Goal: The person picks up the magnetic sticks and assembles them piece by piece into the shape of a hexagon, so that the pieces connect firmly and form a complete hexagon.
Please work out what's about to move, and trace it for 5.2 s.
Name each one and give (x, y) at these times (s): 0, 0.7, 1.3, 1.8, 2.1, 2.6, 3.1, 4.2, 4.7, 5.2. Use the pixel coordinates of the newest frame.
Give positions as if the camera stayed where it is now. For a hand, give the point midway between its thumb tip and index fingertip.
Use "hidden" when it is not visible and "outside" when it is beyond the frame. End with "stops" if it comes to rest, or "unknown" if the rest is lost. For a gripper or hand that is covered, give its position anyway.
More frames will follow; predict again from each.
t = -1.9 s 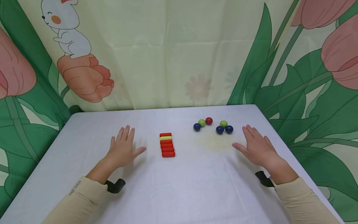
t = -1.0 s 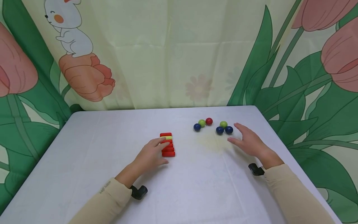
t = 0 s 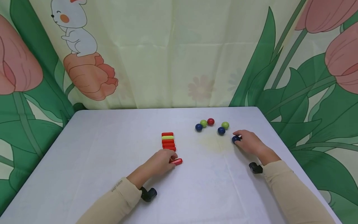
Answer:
red magnetic stick: (177, 162) (202, 158) (217, 149) (221, 152) (222, 151) (222, 151) (222, 152) (226, 149) stops
dark blue magnetic ball: (236, 139) (235, 147) (233, 150) (230, 151) (231, 150) (233, 151) (233, 151) (236, 149) stops
dark blue magnetic ball: (199, 128) (199, 128) (199, 128) (199, 128) (199, 128) (199, 128) (199, 128) (199, 127) (199, 129) (203, 134)
left hand: (178, 164) (203, 161) (217, 151) (221, 153) (220, 151) (204, 145) (188, 141) (200, 129) (201, 130) (206, 135)
right hand: (237, 138) (236, 148) (234, 151) (231, 152) (231, 152) (233, 152) (229, 153) (232, 152) stops

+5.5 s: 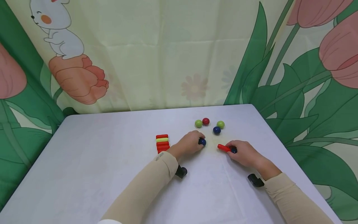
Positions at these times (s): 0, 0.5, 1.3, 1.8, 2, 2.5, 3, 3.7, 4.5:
red magnetic stick: (224, 147) (222, 151) (222, 153) (225, 153) stops
red magnetic stick: (163, 151) (163, 151) (163, 151) (163, 151) (163, 151) (163, 151) (164, 153) (175, 158) (201, 151)
dark blue magnetic ball: (202, 142) (207, 147) (212, 149) (215, 151) stops
left hand: (206, 143) (211, 148) (216, 150) (210, 148) (198, 148) (172, 150) (165, 156) (174, 160) (200, 153)

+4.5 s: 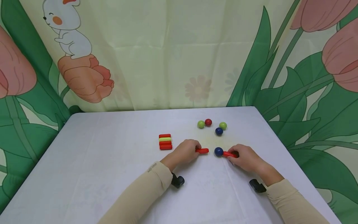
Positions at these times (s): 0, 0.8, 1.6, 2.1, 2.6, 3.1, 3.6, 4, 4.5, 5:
red magnetic stick: (229, 154) (229, 154) (231, 154) (231, 156) (238, 165) (239, 166) stops
red magnetic stick: (202, 151) (209, 152) (212, 148) (213, 146) (218, 147) stops
dark blue magnetic ball: hidden hidden hidden (243, 168) (246, 172) (247, 174) (248, 174) stops
dark blue magnetic ball: (219, 152) (219, 152) (223, 151) (223, 150) (228, 152) stops
dark blue magnetic ball: (219, 131) (219, 131) (219, 131) (219, 131) (219, 131) (219, 131) (219, 131) (216, 135) (208, 140) (208, 142)
left hand: (202, 153) (208, 153) (197, 148) (181, 143) (200, 135) (214, 132) (223, 132) (219, 135) (213, 142) (212, 145)

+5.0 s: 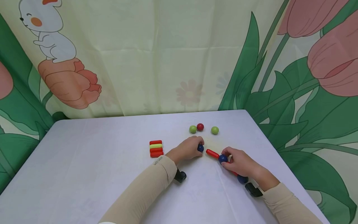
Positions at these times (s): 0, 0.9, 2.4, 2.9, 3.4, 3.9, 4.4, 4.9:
red magnetic stick: (213, 154) (212, 155) (215, 155) (217, 155) (219, 156) (219, 157) stops
red magnetic stick: (157, 154) (157, 154) hidden (159, 154) (159, 157) (173, 158) (194, 150) (199, 152)
dark blue magnetic ball: (243, 179) (242, 178) (235, 184) (234, 187) (233, 188) (237, 190) stops
dark blue magnetic ball: (200, 148) (202, 150) (205, 149) (209, 149) (211, 150) (210, 151) stops
left hand: (205, 151) (206, 154) (186, 146) (162, 154) (161, 159) (175, 160) (195, 152) (200, 153)

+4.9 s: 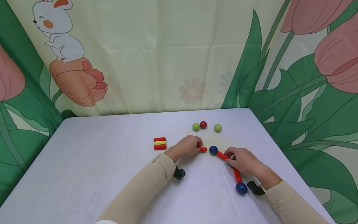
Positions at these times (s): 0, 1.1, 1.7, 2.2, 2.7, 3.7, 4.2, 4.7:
red magnetic stick: (223, 156) (226, 158) stops
red magnetic stick: (202, 149) (208, 147) stops
dark blue magnetic ball: (241, 188) (235, 192) (235, 193) stops
dark blue magnetic ball: (213, 150) (218, 150) (219, 150) stops
light green magnetic ball: (218, 128) (218, 128) (218, 128) (218, 128) (219, 130) (201, 142) stops
left hand: (203, 150) (195, 146) (211, 130) (222, 127) (223, 130) (205, 141) stops

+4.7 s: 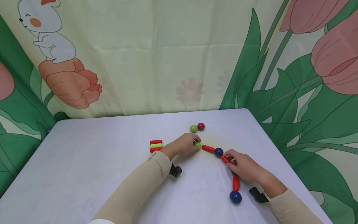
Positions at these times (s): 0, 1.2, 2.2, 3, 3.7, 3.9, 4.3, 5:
red magnetic stick: (226, 161) hidden hidden hidden (227, 168) stops
red magnetic stick: (156, 150) (156, 150) (158, 150) (176, 155) (184, 149) (184, 149) (185, 148) (188, 147)
left hand: (201, 145) (200, 145) (158, 151) (178, 156) (185, 151) (186, 151) (187, 149) (189, 148)
right hand: (227, 163) (220, 154) (220, 155) (221, 156) (219, 158) stops

